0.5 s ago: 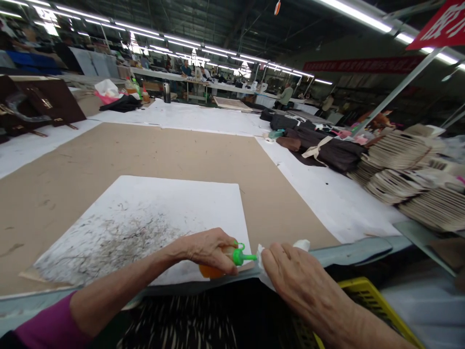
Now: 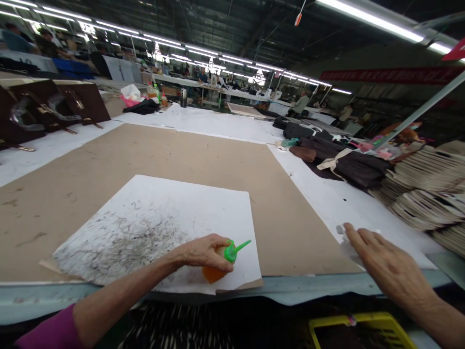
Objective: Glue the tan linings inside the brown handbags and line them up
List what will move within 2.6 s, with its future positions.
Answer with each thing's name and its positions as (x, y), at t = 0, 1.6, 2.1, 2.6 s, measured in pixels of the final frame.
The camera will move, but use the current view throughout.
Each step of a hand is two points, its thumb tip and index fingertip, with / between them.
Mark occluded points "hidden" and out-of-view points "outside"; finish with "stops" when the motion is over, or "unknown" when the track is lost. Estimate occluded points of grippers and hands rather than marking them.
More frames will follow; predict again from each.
white wiping cloth: (355, 242) (307, 233) (307, 233) hidden
right hand: (371, 247)/(345, 233) outside outside outside

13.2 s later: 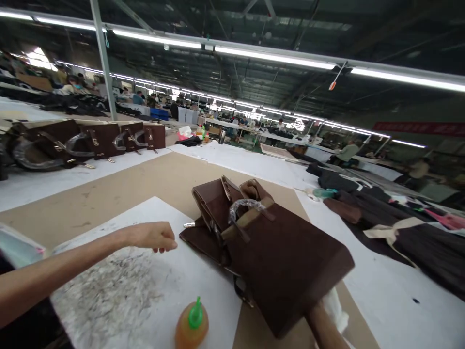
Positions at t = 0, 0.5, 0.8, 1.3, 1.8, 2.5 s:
brown handbag with wrapped handles: hidden (301, 250) (299, 242) (284, 207) (257, 220) (255, 222)
bunch of brown handbags: (214, 218) (214, 218) (214, 218) (214, 218) (213, 233) (214, 228)
stained white work board: (142, 286) (142, 286) (142, 286) (142, 286) (142, 286) (149, 269)
left hand: (177, 247)/(165, 255) (297, 323)/(290, 232) (314, 269)/(316, 221) (310, 206)/(304, 201) (204, 197)/(203, 193) (128, 329)/(162, 318)

